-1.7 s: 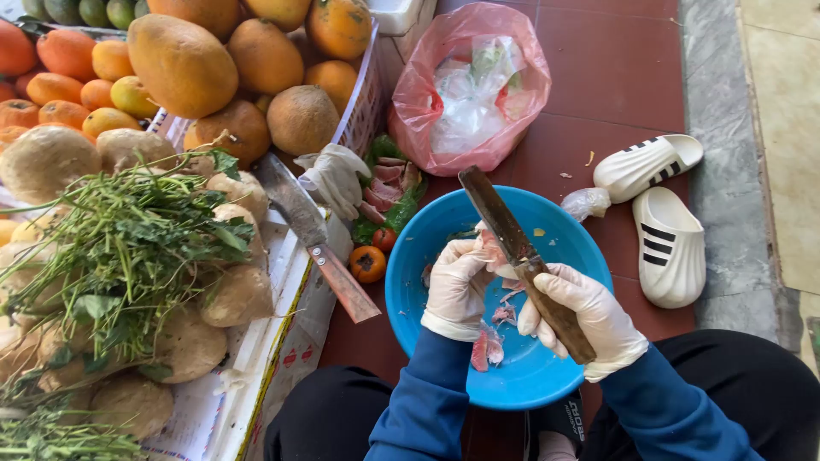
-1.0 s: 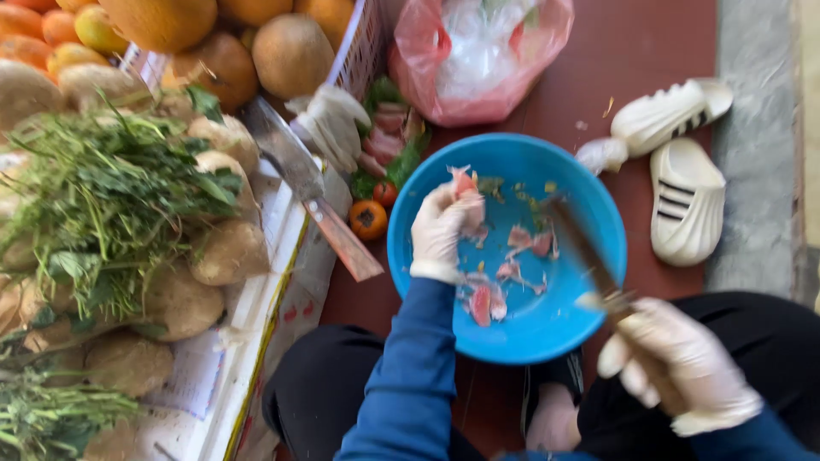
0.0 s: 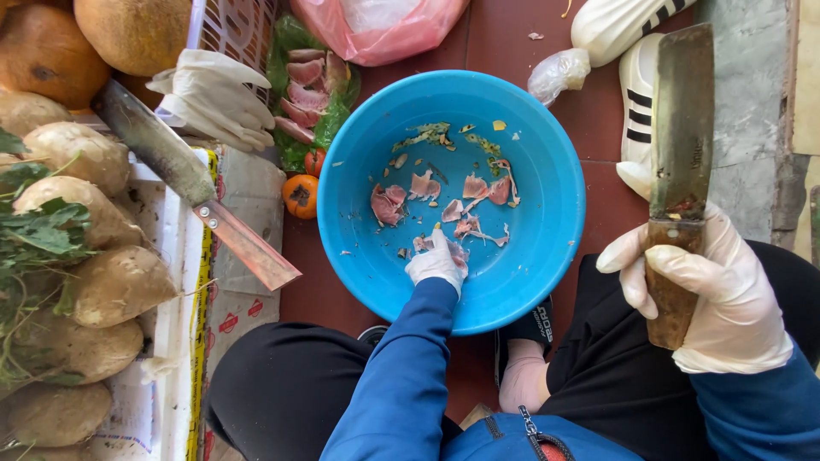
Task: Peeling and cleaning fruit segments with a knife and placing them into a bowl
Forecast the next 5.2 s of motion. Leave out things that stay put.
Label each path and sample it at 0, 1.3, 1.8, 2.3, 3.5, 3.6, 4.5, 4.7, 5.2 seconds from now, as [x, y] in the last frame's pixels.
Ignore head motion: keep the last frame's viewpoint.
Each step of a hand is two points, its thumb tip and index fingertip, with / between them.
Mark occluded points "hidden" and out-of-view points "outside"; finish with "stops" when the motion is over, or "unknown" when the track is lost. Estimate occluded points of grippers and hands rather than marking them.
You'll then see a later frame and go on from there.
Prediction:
dark-bladed knife with brown wooden handle: [679, 192] outside outside outside [338, 425] [343, 417] outside outside outside
pink pomelo segment: [456, 255] outside outside [212, 438] outside outside outside outside outside
left hand: [428, 228]/[435, 241] [303, 227]/[364, 178] [255, 233]/[314, 177] [266, 241]/[311, 191] [303, 258]/[349, 205] [305, 251]/[348, 200] [281, 242]/[353, 189] [270, 252]/[342, 184] [261, 277]/[308, 195]
right hand: [659, 258]/[632, 171] [442, 460]/[446, 341] [419, 443]/[420, 329] [416, 413]/[411, 298] [420, 397]/[404, 306] [430, 385]/[414, 291] [484, 400]/[475, 270] [443, 423]/[452, 275] [441, 423]/[444, 297]

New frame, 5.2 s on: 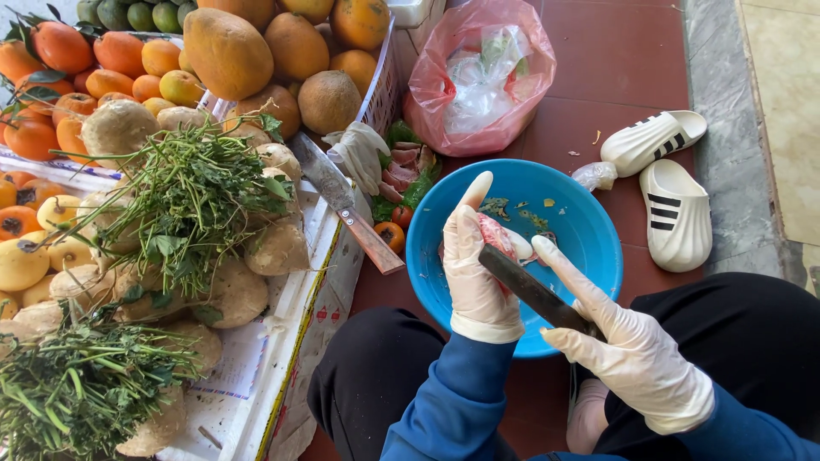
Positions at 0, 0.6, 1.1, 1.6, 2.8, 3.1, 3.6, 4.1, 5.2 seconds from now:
dark-bladed knife with brown wooden handle: [548, 303] [666, 243] [571, 309] [553, 293] [524, 306] [534, 313] stops
pink pomelo segment: [496, 243] [525, 275] [523, 265] [536, 264] [510, 254] [524, 246] [555, 248] [517, 253] [523, 261]
left hand: [464, 213]/[486, 179] [505, 225]/[535, 199] [497, 219]/[526, 195] [518, 228]/[544, 207] [478, 222]/[493, 192] [479, 216]/[501, 200] [516, 226]/[509, 204] [495, 223]/[498, 229] [505, 228]/[514, 231]
right hand: [549, 343]/[549, 252] [640, 246]/[611, 193] [576, 355]/[561, 276] [553, 341]/[552, 261] [512, 325]/[521, 290] [578, 234]/[569, 220] [555, 231]/[548, 193] [536, 241]/[534, 237] [538, 253]/[532, 250]

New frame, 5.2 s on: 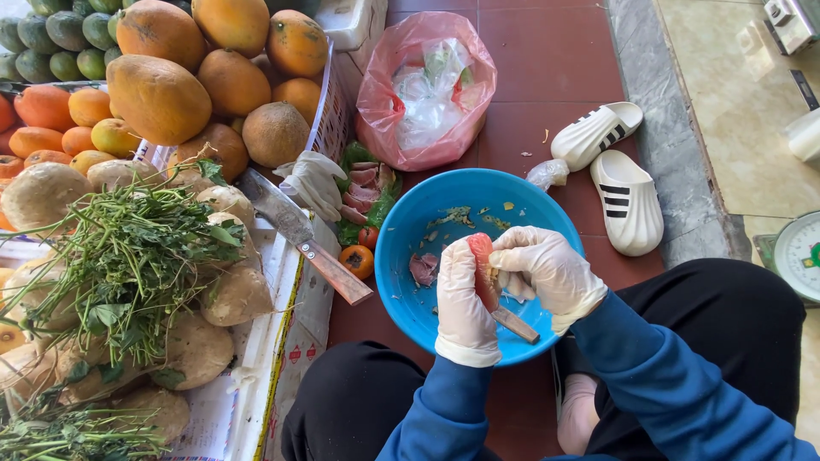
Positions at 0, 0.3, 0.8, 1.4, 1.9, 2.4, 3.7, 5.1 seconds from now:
pink pomelo segment: [483, 268] [482, 267] [476, 266] [466, 262] [471, 266] stops
left hand: [461, 238]/[470, 239] [461, 235]/[471, 239] [453, 234]/[462, 241] [442, 238]/[451, 237] [446, 236]/[456, 233] [447, 236]/[457, 236] [438, 232]/[452, 227] [440, 238]/[449, 232]
right hand: [496, 258]/[490, 255] [490, 258]/[489, 258] [488, 264]/[483, 257] [500, 266]/[496, 258] [492, 269]/[488, 269] [486, 277]/[480, 265] [494, 280]/[489, 277] [495, 289]/[493, 289]

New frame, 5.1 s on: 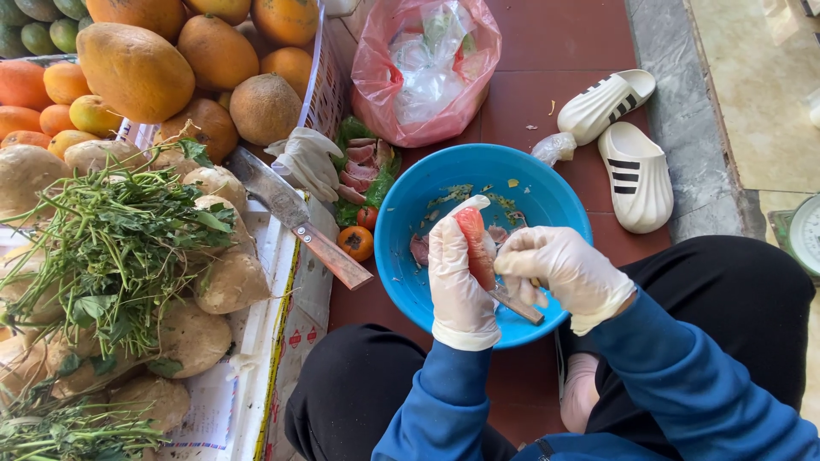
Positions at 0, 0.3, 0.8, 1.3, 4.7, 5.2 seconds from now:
pink pomelo segment: [477, 246] [478, 246] [477, 247] [434, 241] hidden hidden
left hand: [446, 214]/[457, 207] [449, 217]/[459, 209] [448, 215]/[461, 209] [409, 224]/[446, 199] unknown
right hand: [504, 267]/[502, 266] [500, 274]/[496, 273] [499, 276]/[497, 272] [523, 257]/[520, 251] outside outside

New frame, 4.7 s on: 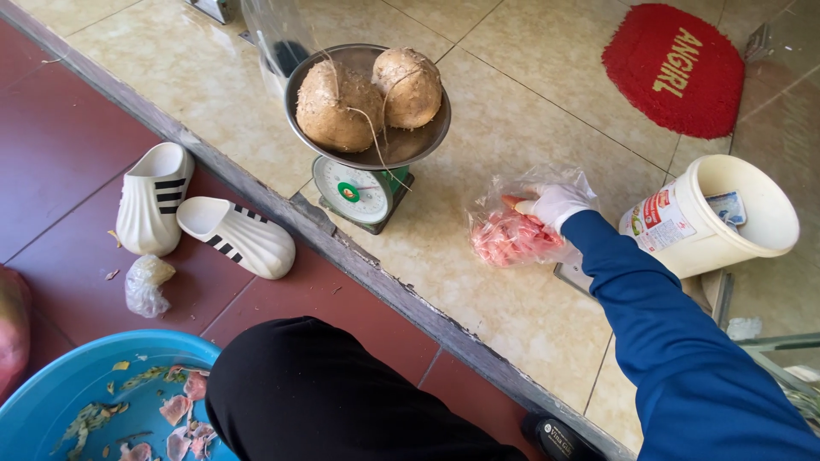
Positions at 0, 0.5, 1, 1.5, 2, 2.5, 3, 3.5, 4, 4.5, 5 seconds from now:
pink pomelo segment: [516, 202] [535, 204] [562, 203] [236, 395] outside outside outside outside outside outside outside
right hand: [517, 205]/[525, 194] [518, 211]/[523, 191] [569, 187]/[549, 185] [236, 391]/[198, 367] outside outside outside outside outside outside outside

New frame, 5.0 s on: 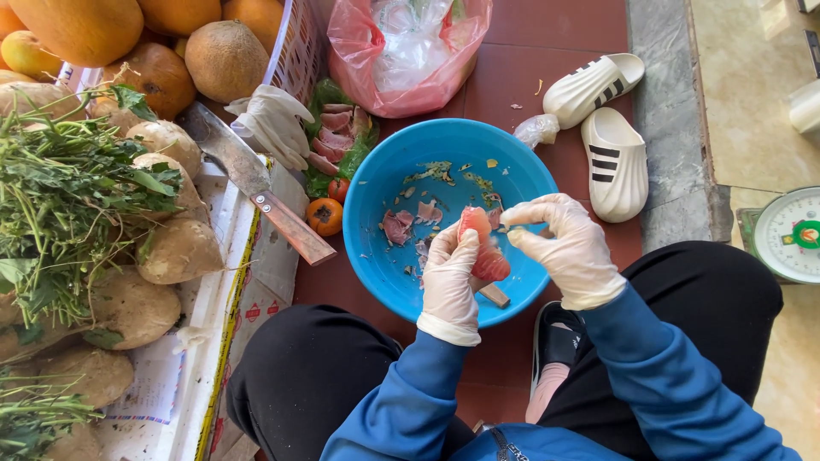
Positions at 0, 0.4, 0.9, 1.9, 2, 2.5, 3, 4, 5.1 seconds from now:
dark-bladed knife with brown wooden handle: [488, 291] [488, 291] [488, 291] [488, 291] [488, 291] [488, 291] [488, 291] [510, 264] [464, 273]
pink pomelo segment: [482, 247] [480, 249] [481, 249] [483, 248] [478, 246] [479, 243] [464, 255] [427, 240] [439, 231]
left hand: [473, 231]/[465, 222] [463, 233]/[460, 223] [464, 235]/[460, 221] [462, 230]/[462, 207] [456, 228]/[457, 206] [461, 230]/[457, 207] [430, 219]/[463, 206] [381, 212]/[414, 192] [391, 213]/[417, 195]
right hand: [514, 235]/[505, 222] [509, 233]/[506, 228] [509, 228]/[505, 227] [508, 254]/[507, 249] [517, 248]/[519, 243] [515, 257]/[517, 253] [493, 259]/[509, 258] [524, 322]/[499, 232] [476, 313]/[464, 238]

